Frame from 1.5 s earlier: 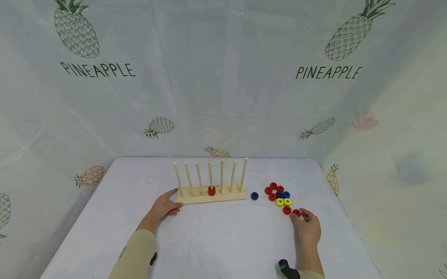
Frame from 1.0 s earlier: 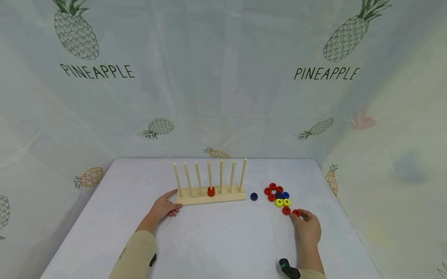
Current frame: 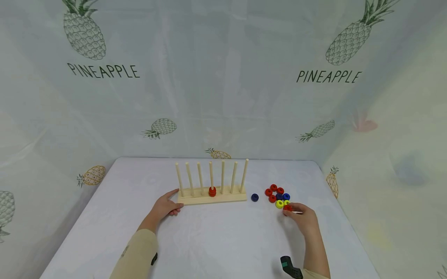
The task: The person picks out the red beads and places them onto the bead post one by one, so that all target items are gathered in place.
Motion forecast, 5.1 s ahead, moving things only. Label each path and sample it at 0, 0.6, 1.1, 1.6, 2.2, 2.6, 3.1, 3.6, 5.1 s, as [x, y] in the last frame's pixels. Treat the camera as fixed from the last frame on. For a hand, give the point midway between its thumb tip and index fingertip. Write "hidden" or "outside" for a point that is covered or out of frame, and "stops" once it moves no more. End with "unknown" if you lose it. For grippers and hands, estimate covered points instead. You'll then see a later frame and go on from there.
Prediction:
red ring bead: [289, 208] [277, 199] [261, 191] [249, 188] [237, 179] [234, 169] [225, 163] [219, 162] [211, 161]
right hand: [289, 210] [279, 201] [263, 194] [251, 191] [238, 181] [233, 171] [224, 165] [218, 164] [211, 162]

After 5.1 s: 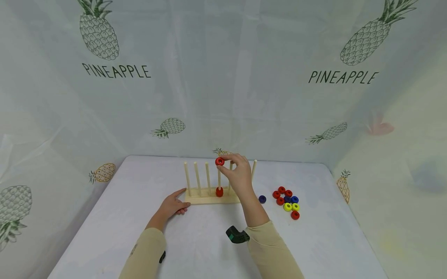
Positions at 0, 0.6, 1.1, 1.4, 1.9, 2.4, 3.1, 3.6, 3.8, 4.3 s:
red ring bead: [219, 161] [219, 161] [219, 161] [219, 162] [220, 187] stops
right hand: [220, 163] [219, 163] [219, 163] [218, 163] [218, 163] [220, 163] [231, 164] [245, 170] [249, 173] [265, 183]

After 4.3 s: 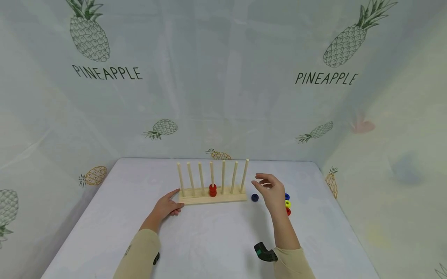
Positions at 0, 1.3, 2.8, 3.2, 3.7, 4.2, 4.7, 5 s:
red ring bead: [288, 212] [288, 212] [288, 212] [286, 210] [286, 210] [285, 210] [283, 206] [280, 204]
right hand: [256, 181] [280, 202] [291, 214] [291, 215] [290, 216] [290, 215] [288, 212] [284, 209]

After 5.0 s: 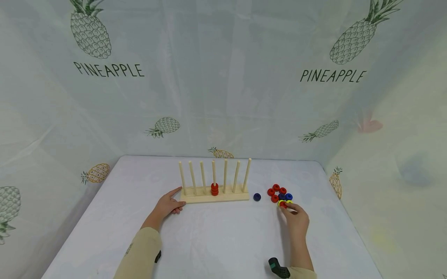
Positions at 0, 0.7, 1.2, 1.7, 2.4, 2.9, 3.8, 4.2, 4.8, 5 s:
red ring bead: [283, 205] [271, 201] [261, 198] [252, 194] [241, 187] [236, 178] [225, 165] [221, 162] [217, 159] [216, 159]
right hand: [287, 209] [274, 204] [265, 201] [254, 198] [243, 190] [238, 181] [226, 168] [221, 165] [218, 163] [218, 163]

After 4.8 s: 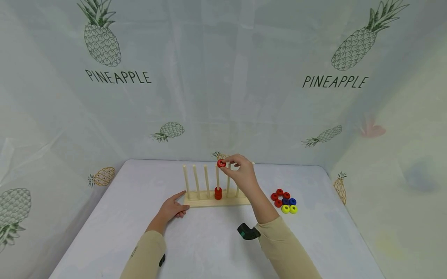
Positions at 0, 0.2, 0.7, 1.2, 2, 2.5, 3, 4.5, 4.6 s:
red ring bead: [221, 163] [220, 163] [220, 162] [219, 162] [217, 163] [217, 164] [217, 165] [217, 168] [217, 182]

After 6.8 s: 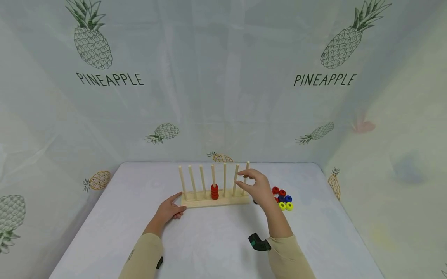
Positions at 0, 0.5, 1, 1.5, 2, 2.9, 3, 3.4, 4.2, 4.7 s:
right hand: [238, 180] [250, 186] [261, 189] [270, 193] [274, 198] [277, 201] stops

